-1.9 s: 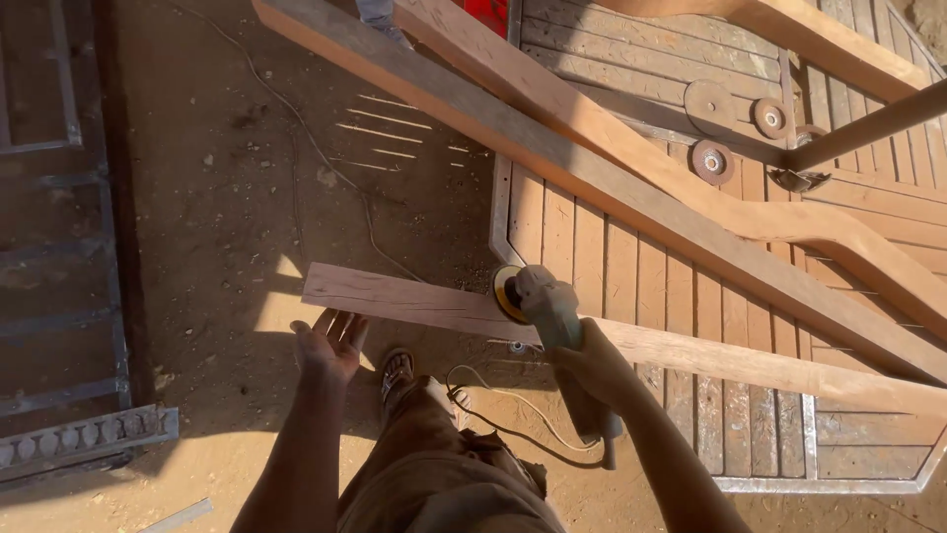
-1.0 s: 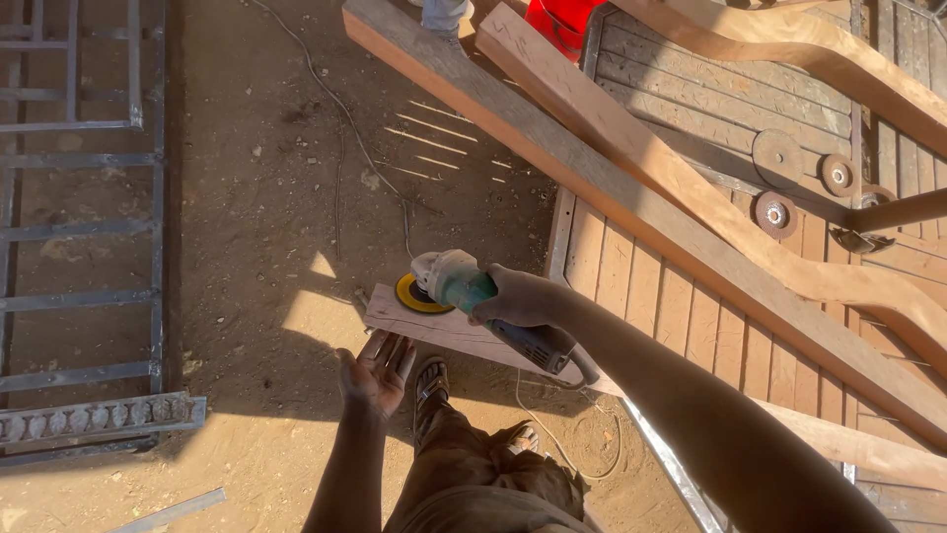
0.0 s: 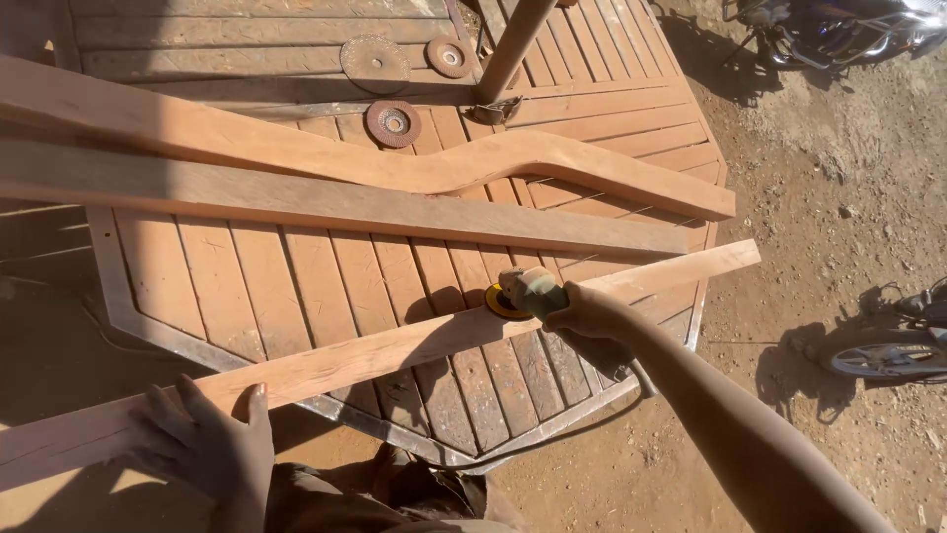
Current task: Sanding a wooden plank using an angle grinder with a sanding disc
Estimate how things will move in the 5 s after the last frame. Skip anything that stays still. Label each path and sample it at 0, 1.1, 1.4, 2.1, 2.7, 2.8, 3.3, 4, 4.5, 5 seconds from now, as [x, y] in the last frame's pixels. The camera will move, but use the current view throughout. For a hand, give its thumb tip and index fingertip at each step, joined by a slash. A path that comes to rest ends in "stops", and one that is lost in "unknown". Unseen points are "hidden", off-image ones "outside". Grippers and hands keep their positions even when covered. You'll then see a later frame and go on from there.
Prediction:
green angle grinder with yellow sanding disc: [553, 306] [439, 329] [404, 341] [660, 298] [807, 278] [811, 281] [823, 356] [515, 318] [6, 302] outside
long straight wooden plank: [400, 348] [349, 385] [337, 385] [442, 345] [457, 337] [459, 333] [457, 365] [293, 342] [259, 331] [279, 332]
left hand: [255, 395]/[178, 383] [209, 443]/[197, 388] [204, 448]/[190, 389] [473, 374]/[448, 325] [485, 359]/[470, 323] [488, 360]/[471, 320] [543, 374]/[535, 327] [296, 379]/[270, 362] [71, 416]/[126, 388] unknown
right hand: [546, 331]/[562, 310] [438, 360]/[452, 336] [410, 371]/[421, 337] [666, 324]/[671, 301] [795, 288]/[817, 280] [804, 297]/[822, 288] [818, 367]/[813, 363] [526, 336]/[515, 325] [1, 326]/[36, 305] outside

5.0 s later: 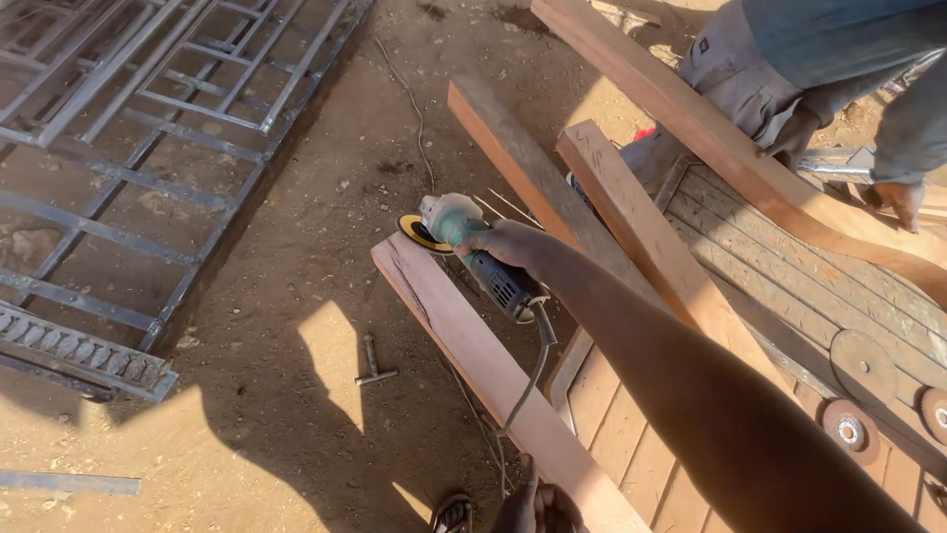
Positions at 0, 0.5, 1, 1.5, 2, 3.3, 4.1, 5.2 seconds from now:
green angle grinder with yellow sanding disc: [473, 246] [565, 364] outside outside outside outside [489, 337] outside
long straight wooden plank: [548, 446] [558, 463] [558, 463] outside outside [514, 484] [517, 462] outside
right hand: [460, 250]/[469, 253] [552, 383]/[555, 386] outside outside outside outside [478, 354]/[480, 328] outside

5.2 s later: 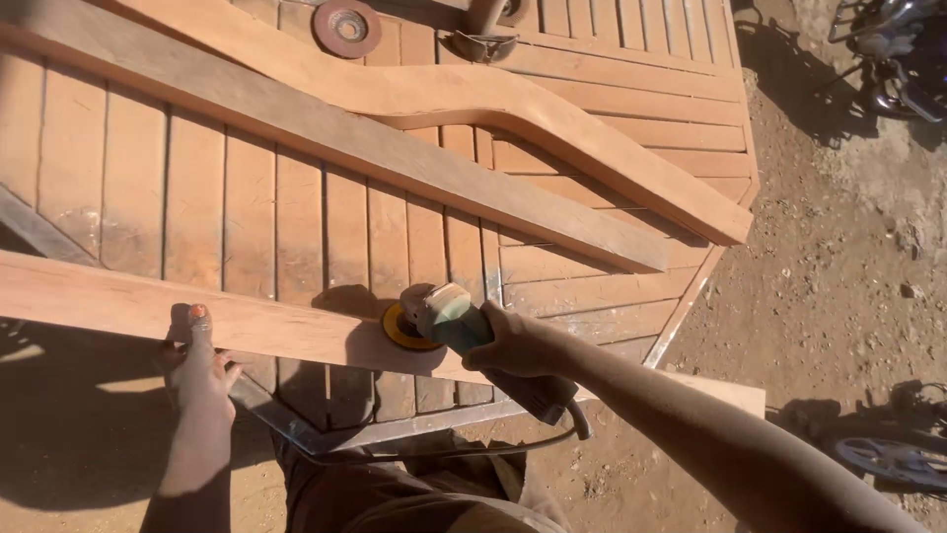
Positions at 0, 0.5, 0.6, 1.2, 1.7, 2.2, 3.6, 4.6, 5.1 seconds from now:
green angle grinder with yellow sanding disc: [473, 336] [806, 426] [847, 433] [697, 385] [645, 385] [269, 272] [70, 222] [753, 379] [811, 477]
long straight wooden plank: [340, 339] [356, 342] [359, 343] [379, 347] [375, 323] [166, 264] [166, 264] [393, 316] [505, 342]
right hand: [463, 365]/[481, 329] [772, 426]/[803, 426] [799, 432]/[836, 431] [690, 406]/[692, 394] [634, 409]/[633, 395] [259, 294]/[278, 290] [53, 249]/[93, 232] [735, 397]/[745, 391] [780, 469]/[785, 481]

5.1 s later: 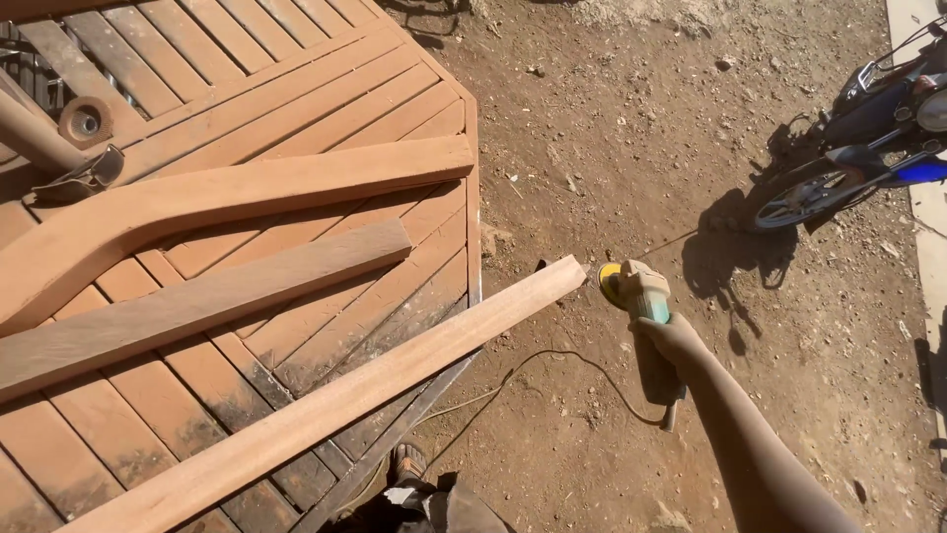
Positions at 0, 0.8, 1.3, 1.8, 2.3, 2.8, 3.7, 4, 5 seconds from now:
green angle grinder with yellow sanding disc: [651, 315] [685, 430] [659, 322] [592, 343] [579, 325] [572, 314] [577, 335] [579, 328] [575, 261]
long straight wooden plank: [326, 410] [402, 371] [469, 341] [459, 346] [456, 346] [457, 344] [451, 351] [454, 349] [432, 357]
right hand: [623, 329]/[641, 333] [679, 433]/[674, 430] [658, 327]/[653, 330] [593, 346]/[585, 353] [580, 332]/[567, 325] [572, 326]/[566, 316] [576, 345]/[572, 339] [579, 337]/[566, 327] [581, 287]/[581, 262]

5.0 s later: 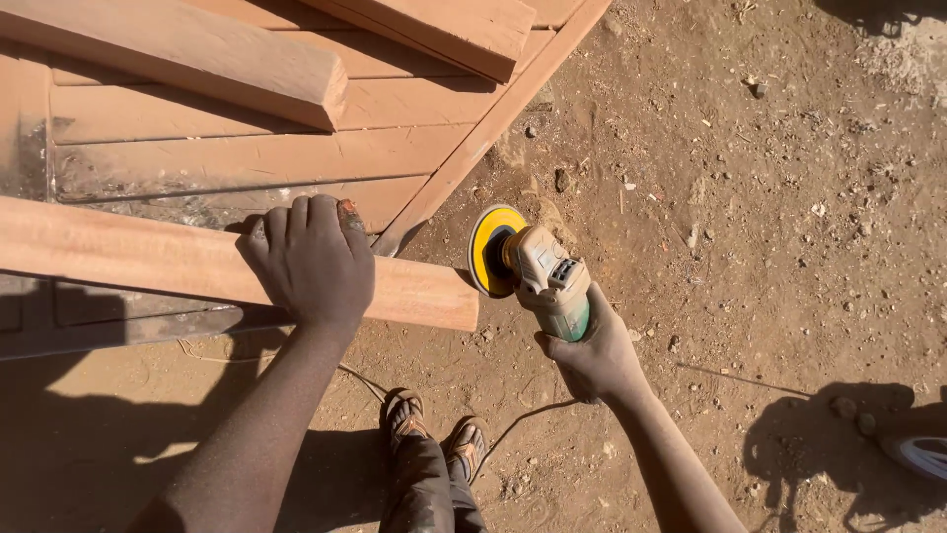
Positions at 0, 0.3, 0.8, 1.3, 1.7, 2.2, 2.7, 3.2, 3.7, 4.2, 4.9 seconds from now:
green angle grinder with yellow sanding disc: [556, 296] [568, 315] [579, 380] [610, 337] [607, 353] [624, 337] [566, 294] [553, 277] [560, 287] [559, 286] [569, 278]
long straight wooden plank: [229, 265] [218, 269] [223, 269] [298, 271] [229, 270] [199, 300] [232, 292] [240, 296] [246, 295] [252, 296] [246, 287]
left hand: [344, 203]/[333, 221] [341, 204]/[331, 225] [359, 214]/[344, 225] [364, 213]/[348, 225] [361, 220]/[348, 236] [292, 240]/[250, 240] [239, 250]/[198, 248] [243, 255]/[200, 242] [244, 254]/[202, 245] [234, 249]/[197, 242] [248, 234]/[204, 243]
right hand: [533, 338]/[566, 304] [535, 356]/[574, 326] [554, 416]/[574, 389] [601, 376]/[624, 343] [576, 391]/[610, 368] [599, 381]/[612, 351] [561, 339]/[559, 292] [551, 321]/[546, 271] [562, 330]/[569, 288] [566, 330]/[570, 281] [576, 324]/[578, 274]

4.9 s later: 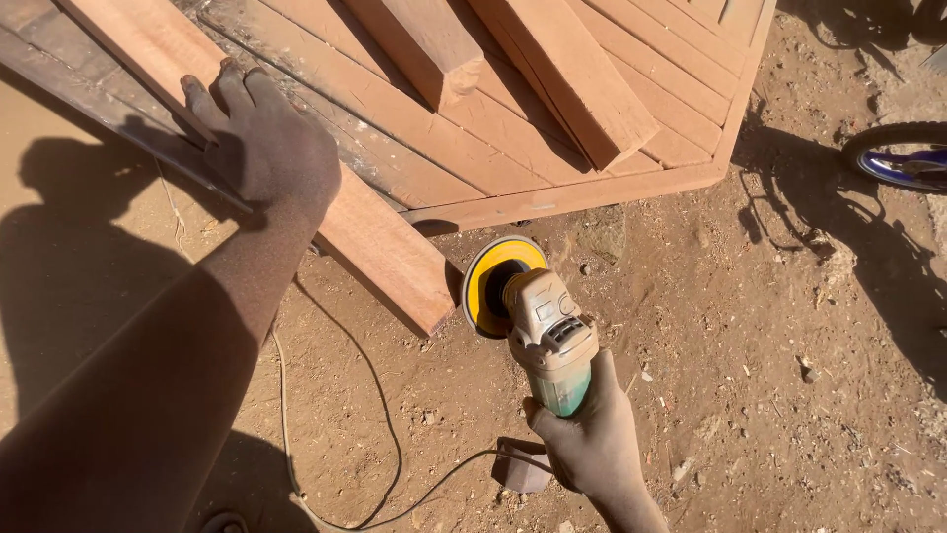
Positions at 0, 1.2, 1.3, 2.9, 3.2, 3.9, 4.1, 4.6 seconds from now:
green angle grinder with yellow sanding disc: [553, 357] [529, 364] [543, 353] hidden hidden [560, 467] [555, 372] [531, 343]
long straight wooden plank: [266, 155] [266, 161] [267, 162] [228, 95] [237, 82] [250, 113] [263, 134] [252, 136]
left hand: [307, 116]/[267, 93] [308, 118]/[270, 97] [307, 119]/[271, 101] [328, 130]/[226, 133] [361, 237]/[399, 230] [316, 100]/[234, 51] [301, 95]/[232, 49] [303, 102]/[229, 46]
right hand: [531, 408]/[565, 360] [519, 418]/[555, 381] [525, 404]/[568, 342] unknown

